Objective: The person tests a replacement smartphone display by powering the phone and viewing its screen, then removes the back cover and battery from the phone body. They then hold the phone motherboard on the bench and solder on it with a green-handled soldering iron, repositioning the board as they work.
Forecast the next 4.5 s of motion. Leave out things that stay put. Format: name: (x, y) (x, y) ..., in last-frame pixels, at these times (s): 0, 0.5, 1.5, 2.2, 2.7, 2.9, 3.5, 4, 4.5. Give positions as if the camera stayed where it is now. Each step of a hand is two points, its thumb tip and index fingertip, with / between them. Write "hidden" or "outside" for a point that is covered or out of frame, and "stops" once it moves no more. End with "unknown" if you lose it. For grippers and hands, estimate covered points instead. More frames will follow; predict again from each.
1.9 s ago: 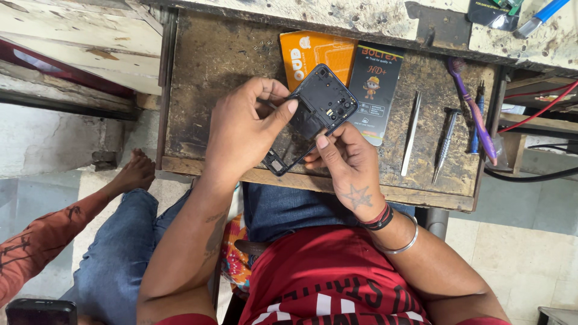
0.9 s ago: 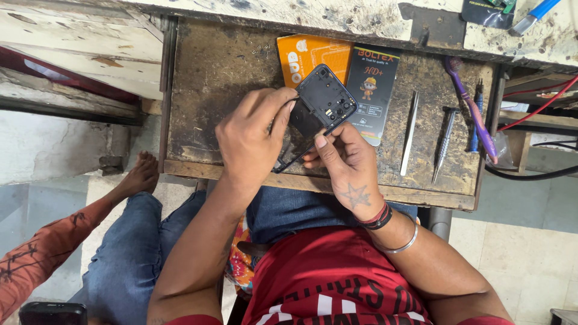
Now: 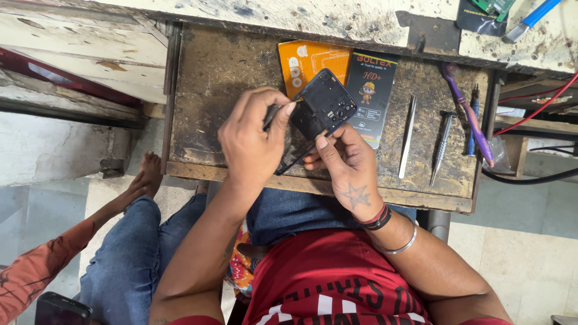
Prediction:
black phone mid-frame: (309, 123) (315, 120) (332, 128) (246, 29) outside stops
black Boltex replacement display: (369, 96) (369, 96) (369, 96) (369, 96) (369, 96) (369, 96) (369, 105) (364, 108) (338, 89)
left hand: (291, 103)/(279, 100) (259, 107)/(256, 94) (238, 89)/(228, 64) (181, 29)/(196, 23) outside (280, 84)/(266, 61) (351, 117)/(337, 95) (351, 122)/(342, 124) (316, 112)/(314, 111)
right hand: (322, 140)/(321, 141) (338, 139)/(336, 138) (355, 144)/(352, 139) (348, 142)/(335, 138) (386, 150)/(395, 141) (380, 151)/(390, 136) (359, 156)/(379, 128) (366, 162)/(393, 130) (391, 158)/(403, 138)

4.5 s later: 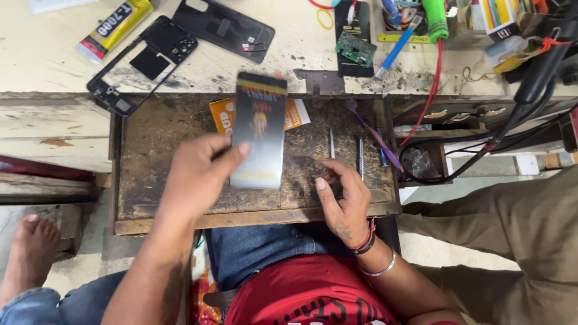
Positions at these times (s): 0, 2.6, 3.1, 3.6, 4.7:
black Boltex replacement display: (259, 131) (245, 45) stops
left hand: (245, 152)/(246, 152) (239, 155)/(237, 148) (239, 146)/(240, 141) (252, 156)/(251, 135) (249, 155)/(251, 140)

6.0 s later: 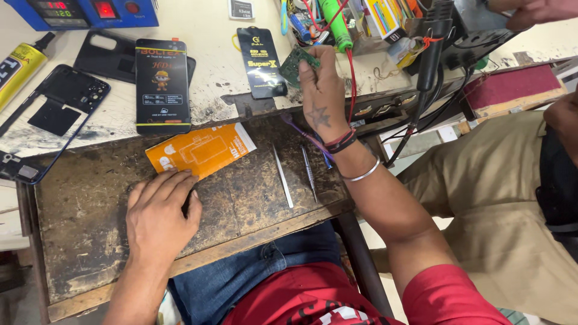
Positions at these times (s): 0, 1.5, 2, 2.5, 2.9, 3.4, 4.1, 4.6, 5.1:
green circuit board: (299, 67) (242, 201) (242, 199) (238, 206) (237, 204) stops
left hand: (193, 191)/(192, 177) (227, 215)/(221, 186) (239, 228)/(231, 191) (234, 221)/(233, 193) (223, 209)/(232, 189) (233, 224)/(228, 190) (226, 219)/(229, 192) stops
right hand: (302, 59)/(310, 53) (258, 225)/(246, 208) (261, 208)/(250, 178) (256, 207)/(248, 187) (255, 212)/(244, 186) (255, 208)/(240, 181) (253, 208)/(240, 179) stops

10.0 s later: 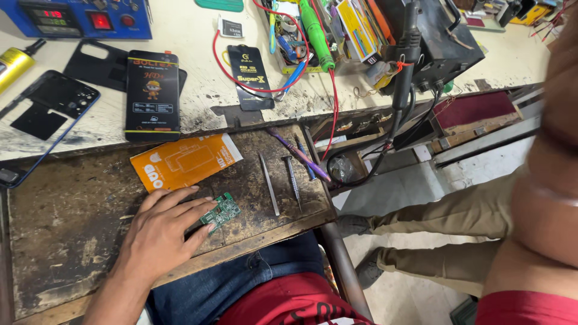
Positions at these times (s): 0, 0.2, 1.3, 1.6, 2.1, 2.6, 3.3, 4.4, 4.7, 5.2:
green-handled soldering iron: hidden (403, 74) (298, 215) (299, 215) (296, 219) (289, 225) (284, 227) (283, 229) (288, 222) (304, 205)
left hand: (209, 227)/(211, 203) (210, 226)/(212, 204) (223, 236)/(213, 202) (225, 238)/(221, 185) (226, 239)/(223, 187) (211, 234)/(219, 192) (209, 236)/(218, 194) (201, 238)/(213, 189) (203, 235)/(208, 187) (215, 233)/(209, 188)

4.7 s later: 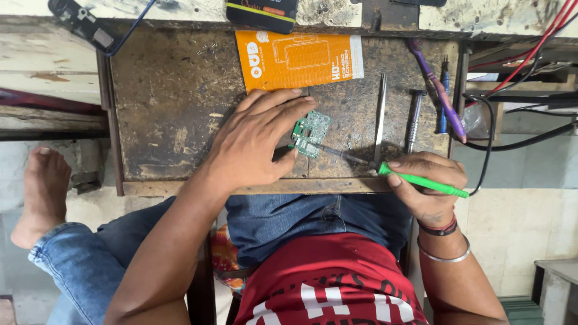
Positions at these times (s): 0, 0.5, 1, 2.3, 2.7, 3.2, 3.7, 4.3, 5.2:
green-handled soldering iron: (388, 171) (417, 158) (405, 137) (400, 156) (390, 169) (383, 173) stops
left hand: (292, 153)/(311, 101) (303, 153)/(310, 101) (312, 152)/(314, 91) (303, 149)/(315, 98) (298, 148)/(313, 107) (295, 142)/(312, 108) stops
right hand: (391, 172)/(395, 164) (419, 164)/(419, 153) (407, 141)/(407, 130) (403, 157)/(407, 148) (391, 168)/(397, 162) (382, 174)/(391, 166) stops

